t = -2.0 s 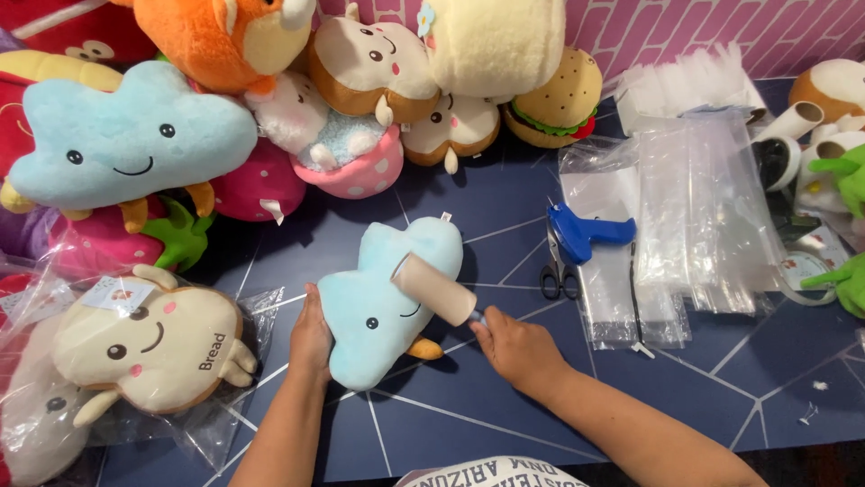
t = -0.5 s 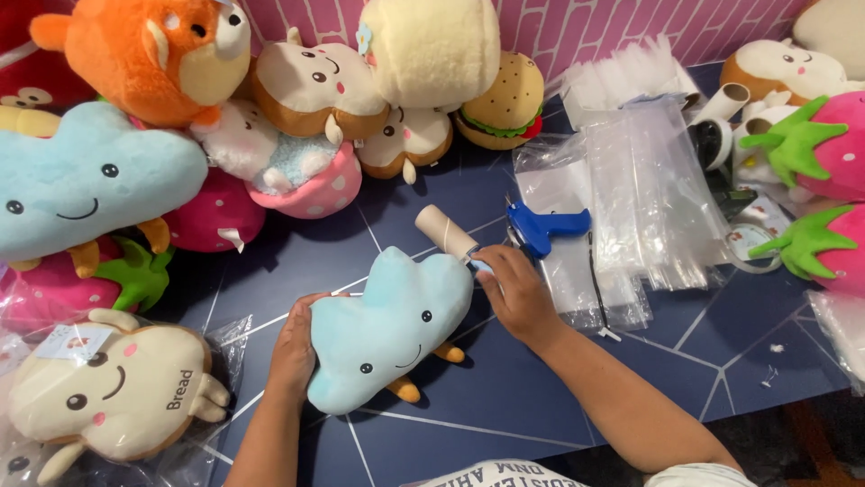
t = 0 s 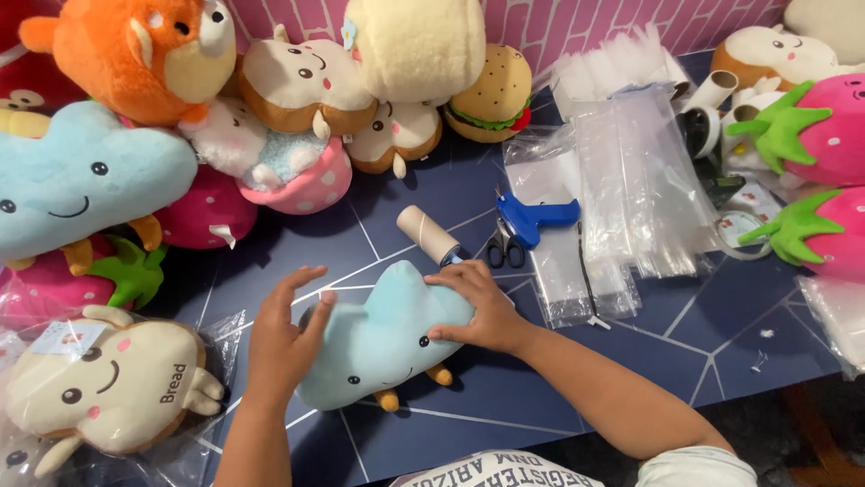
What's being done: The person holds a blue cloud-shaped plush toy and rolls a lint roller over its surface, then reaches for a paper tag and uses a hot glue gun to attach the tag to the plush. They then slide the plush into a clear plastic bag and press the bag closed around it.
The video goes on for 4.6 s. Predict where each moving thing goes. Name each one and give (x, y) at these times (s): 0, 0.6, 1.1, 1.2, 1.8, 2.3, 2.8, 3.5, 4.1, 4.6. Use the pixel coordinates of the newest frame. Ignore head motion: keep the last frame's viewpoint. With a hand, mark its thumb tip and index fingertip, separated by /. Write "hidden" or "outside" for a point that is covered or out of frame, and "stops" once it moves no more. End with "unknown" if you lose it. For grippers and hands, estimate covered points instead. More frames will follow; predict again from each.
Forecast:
blue cloud plush toy: (385, 338) (386, 348) (375, 363) (373, 362) (374, 357) (377, 358) (378, 354) (378, 355) (381, 351) (390, 345)
left hand: (333, 298)/(319, 273) (399, 319)/(378, 298) (389, 311)/(376, 292) (386, 311)/(376, 295) (383, 308)/(377, 300) (381, 308)/(380, 301) (373, 308)/(369, 306) (373, 309)/(368, 305) stops
right hand: (429, 339)/(428, 280) (447, 275)/(443, 272) (392, 294)/(391, 277) (388, 294)/(388, 279) (397, 282)/(390, 290) (390, 298)/(392, 298) (470, 264)/(465, 254) (588, 180)/(583, 174) (666, 88)/(651, 88) (642, 92)/(628, 91)

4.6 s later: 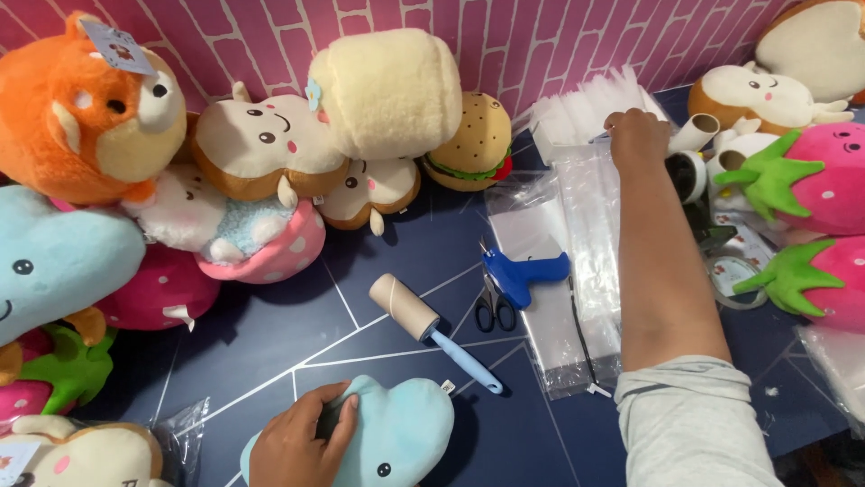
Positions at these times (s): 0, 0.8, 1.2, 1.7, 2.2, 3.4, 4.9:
blue cloud plush toy: (372, 436) (365, 447) (371, 438) (372, 436) (362, 452) (339, 481) (339, 481)
small paper tag: hidden (642, 115) (620, 121) (611, 125) (648, 102) (345, 398) (351, 387)
blue tagging gun: (520, 273) (520, 273) (520, 273) (520, 273) (520, 273) (512, 276) (429, 435)
left hand: (350, 403)/(344, 388) (352, 404)/(348, 383) (353, 399)/(348, 383) (355, 398)/(347, 380) (353, 398)/(344, 369) (348, 408)/(342, 408) (358, 394)/(346, 375)
right hand: (621, 133)/(607, 131) (673, 111)/(661, 108) (639, 121)/(630, 105) (634, 131)/(616, 108) (679, 118)/(658, 86) (538, 295)/(510, 257) (428, 452)/(421, 396)

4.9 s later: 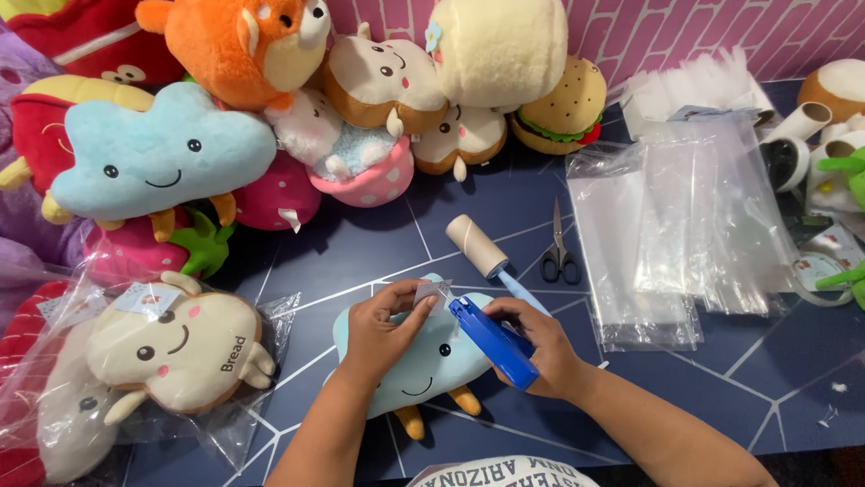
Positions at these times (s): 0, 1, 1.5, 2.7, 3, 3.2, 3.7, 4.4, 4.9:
small paper tag: (430, 291) (448, 320) (483, 294) (451, 317) (450, 318) (450, 320) (447, 329) stops
blue tagging gun: (493, 341) (496, 353) (529, 327) (484, 359) (481, 362) (481, 365) (481, 370) stops
left hand: (435, 298)/(427, 280) (447, 335)/(452, 319) (432, 310)/(415, 285) (433, 318)/(426, 315) (430, 323)/(428, 317) (428, 326)/(429, 319) (425, 336)/(432, 330) (424, 342)/(436, 337) (422, 346)/(436, 341)
right hand: (489, 358)/(489, 312) (488, 349)/(476, 319) (514, 337)/(509, 300) (463, 373)/(469, 328) (456, 373)/(467, 331) (454, 368)/(467, 333) (466, 355)/(468, 337) (467, 367)/(482, 351) (475, 350)/(477, 348)

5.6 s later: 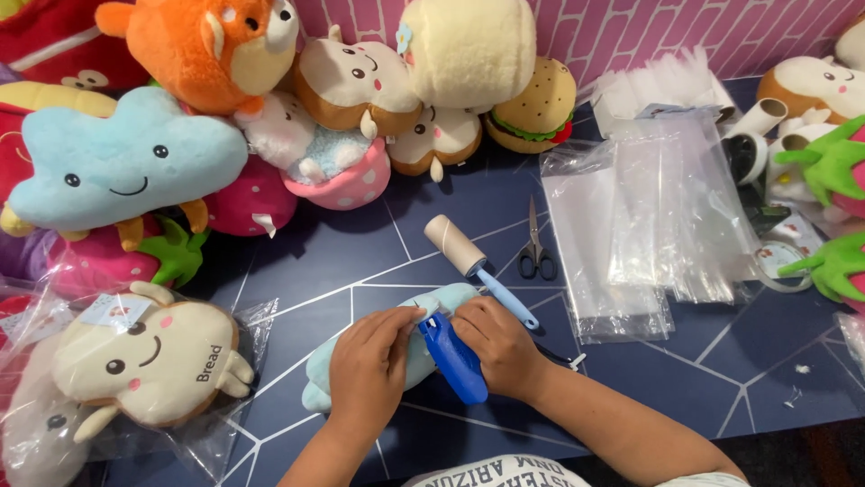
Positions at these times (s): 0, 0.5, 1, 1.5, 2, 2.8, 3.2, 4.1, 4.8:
blue cloud plush toy: (399, 346) (394, 347) (396, 346) (396, 347) (398, 345) (393, 342) (390, 342) (386, 356) (378, 363)
small paper tag: (424, 314) (415, 305) (412, 303) (420, 311) (433, 311) (438, 314) (417, 308) (417, 308) (419, 342)
blue tagging gun: (453, 357) (444, 345) (442, 342) (459, 347) (477, 341) (489, 351) (532, 369) (576, 310) (576, 310)
left hand: (408, 325)/(420, 313) (399, 314)/(414, 302) (398, 316)/(413, 302) (413, 326)/(413, 300) (426, 326)/(425, 300) (424, 306)/(410, 287) (398, 294)/(386, 295) (418, 341)/(402, 319) (407, 323)/(403, 327)
right hand: (448, 342)/(449, 326) (422, 362)/(443, 319) (420, 356)/(455, 327) (450, 339)/(446, 311) (471, 354)/(457, 317) (479, 361)/(463, 316) (512, 365)/(505, 341) (485, 319)/(480, 302) (437, 330)/(436, 319)

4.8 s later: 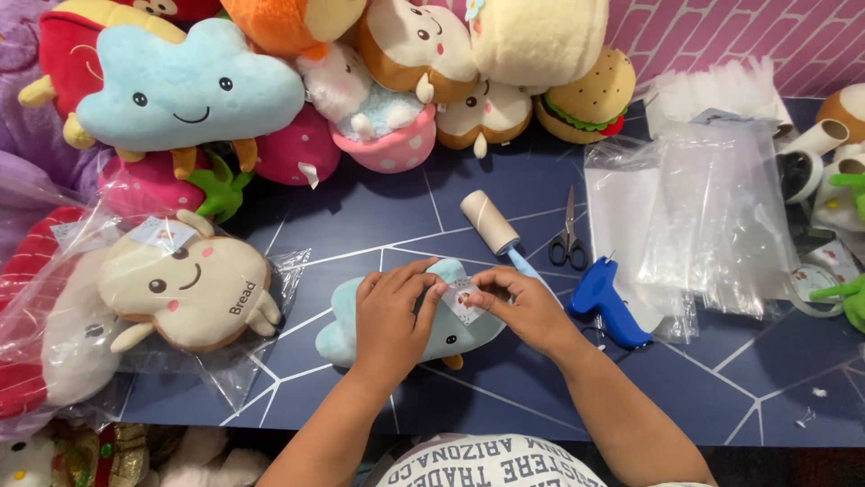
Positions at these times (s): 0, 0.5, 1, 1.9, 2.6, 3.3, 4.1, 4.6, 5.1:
blue cloud plush toy: (412, 318) (414, 314) (419, 313) (411, 315) (399, 294) (404, 293) (414, 278) stops
lint roller with blue handle: (506, 243) (506, 243) (506, 243) (506, 243) (506, 243) (506, 243) (506, 243) (506, 243) (532, 228)
small paper tag: (464, 299) (466, 300) (458, 217) stops
clear plastic bag: hidden hidden hidden hidden (741, 212) (765, 203) (513, 215) (281, 307) (265, 315)
left hand: (446, 283)/(439, 289) (449, 283)/(440, 290) (440, 285)/(435, 270) (381, 346)/(344, 309) (365, 305)/(344, 289) (361, 298)/(329, 276) (413, 373)/(426, 284) (309, 356)/(292, 302) (226, 382)/(233, 349)
right hand: (469, 297)/(468, 288) (460, 308)/(461, 299) (465, 336)/(476, 266) (479, 312)/(504, 241) (722, 266)/(757, 255) (845, 226)/(839, 224) (555, 392)/(535, 375) (528, 299)/(539, 277) (531, 271)/(523, 259)

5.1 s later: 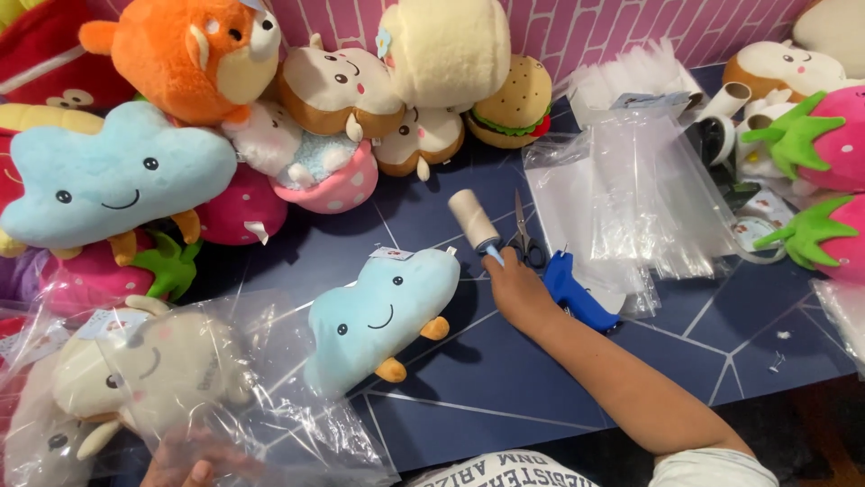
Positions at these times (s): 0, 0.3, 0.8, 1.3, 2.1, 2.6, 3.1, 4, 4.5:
blue cloud plush toy: (383, 314) (383, 314) (383, 314) (405, 305) (488, 268) (509, 256) (529, 253) (521, 270) (557, 197)
lint roller with blue handle: (485, 241) (524, 224) (515, 215) stops
clear plastic bag: (236, 386) (249, 387) (221, 404) (238, 414) (322, 340) (336, 334) (369, 321) (383, 306) (396, 308)
left hand: (205, 466)/(207, 429) (208, 463)/(213, 433) outside/(188, 439) outside/(232, 432) (337, 340)/(302, 295) (411, 384)/(384, 338) (434, 362)/(447, 327) (315, 313)/(293, 298) (301, 307)/(289, 300)
right hand: (496, 280)/(487, 270) (524, 262)/(523, 257) (468, 222)/(471, 201) (448, 286)/(457, 242) (530, 259)/(557, 216) (558, 255)/(582, 214) (599, 251)/(617, 217) (578, 251)/(595, 210) (632, 238)/(667, 212)

